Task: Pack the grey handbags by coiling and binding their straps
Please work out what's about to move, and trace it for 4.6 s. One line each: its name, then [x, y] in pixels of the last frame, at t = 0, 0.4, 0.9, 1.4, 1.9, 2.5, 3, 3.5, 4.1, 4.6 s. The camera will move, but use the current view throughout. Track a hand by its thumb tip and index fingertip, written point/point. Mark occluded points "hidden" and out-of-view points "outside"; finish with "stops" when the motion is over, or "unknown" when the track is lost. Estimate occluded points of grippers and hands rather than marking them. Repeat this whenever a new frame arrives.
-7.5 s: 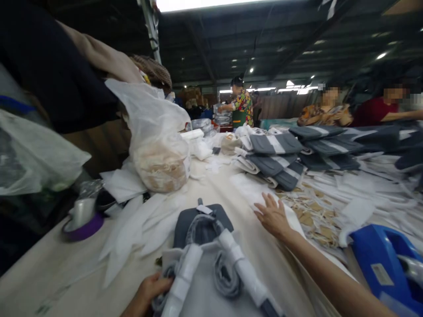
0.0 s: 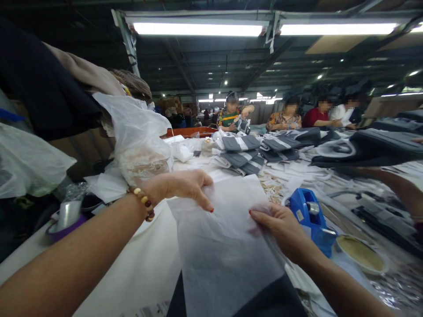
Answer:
grey handbag with straps and gold clasp: [254, 301] [254, 301] [254, 301] [254, 301] [254, 301] [254, 301] [228, 226] [225, 220] [219, 219] [204, 206]
translucent white tissue sheet: [226, 242] [227, 255] [241, 243] [233, 242] [235, 242] [236, 245] [230, 249] [228, 251] [224, 249] [224, 240]
left hand: [211, 207]/[204, 199] [205, 219]/[210, 223] [232, 230]/[230, 223] [214, 211]/[210, 201] [209, 221]/[217, 214] [234, 236]/[230, 224] [231, 243]/[224, 225] [222, 252]/[218, 228] [218, 248]/[211, 229] [217, 247]/[208, 231]
right hand: [250, 211]/[252, 215] [258, 253]/[263, 265] [259, 234]/[261, 229] [253, 234]/[255, 222] [254, 231]/[256, 218] [255, 228]/[260, 217] [231, 235]/[230, 228] [233, 240]/[233, 228] [230, 239]/[234, 234] [206, 198]/[208, 201]

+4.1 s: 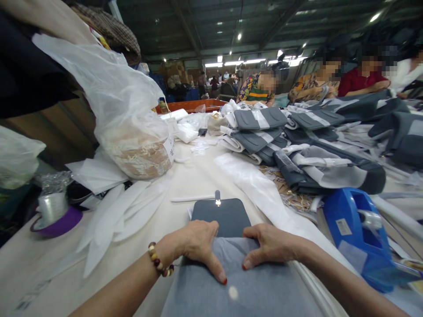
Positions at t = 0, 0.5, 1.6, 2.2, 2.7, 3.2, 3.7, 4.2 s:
grey handbag with straps and gold clasp: [230, 273] [221, 260] [226, 275] [235, 274] [230, 277] [225, 276] [222, 267] [227, 285]
translucent white tissue sheet: [235, 282] [235, 266] [236, 279] [239, 277] [233, 279] [228, 272] [227, 271] [228, 276]
left hand: [226, 286]/[216, 242] [224, 281]/[212, 244] [224, 283]/[207, 244] [218, 276]/[214, 236] [216, 265]/[216, 236] [199, 243]/[196, 233] [199, 246]/[193, 234] [200, 250]/[205, 233]
right hand: [244, 270]/[249, 255] [211, 196]/[213, 199] [247, 241]/[240, 247] [245, 251]/[246, 246] [249, 245]/[245, 244] [247, 244]/[244, 221] [249, 246]/[246, 229] [252, 246]/[245, 232]

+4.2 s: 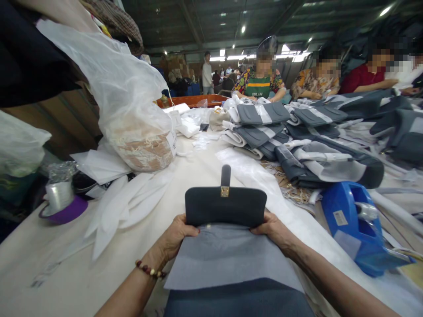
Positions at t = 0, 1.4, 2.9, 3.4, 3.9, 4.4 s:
grey handbag with straps and gold clasp: [230, 264] [238, 301] outside outside outside [231, 313]
translucent white tissue sheet: [230, 258] [222, 306] [264, 292] [254, 302] hidden hidden
left hand: [204, 234]/[208, 220] [207, 314]/[225, 265] [224, 287]/[234, 281] [218, 293]/[231, 288] [216, 311]/[222, 309] outside/[225, 303]
right hand: [253, 232]/[246, 220] outside/[243, 292] [288, 288]/[281, 295] outside/[265, 311] [253, 303]/[250, 310] [253, 308]/[244, 310]

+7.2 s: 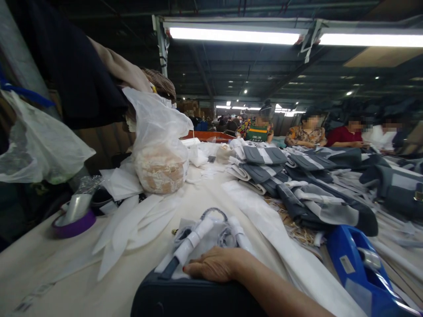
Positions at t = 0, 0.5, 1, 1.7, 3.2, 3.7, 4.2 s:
grey handbag with straps and gold clasp: [202, 277] [210, 305] [211, 313] outside [213, 299] [214, 295] [214, 300]
right hand: [184, 271]/[188, 276] [183, 283]/[189, 286] unknown

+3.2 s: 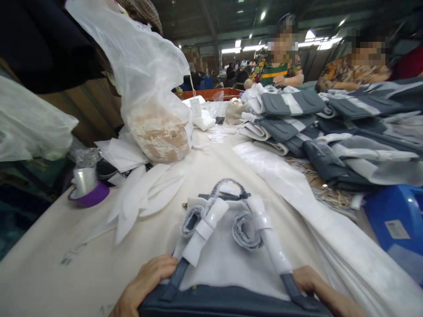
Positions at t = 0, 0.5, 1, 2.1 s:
left hand: [176, 306]/[182, 274] [189, 300]/[187, 275] [210, 244]/[203, 232] [196, 234]/[188, 222]

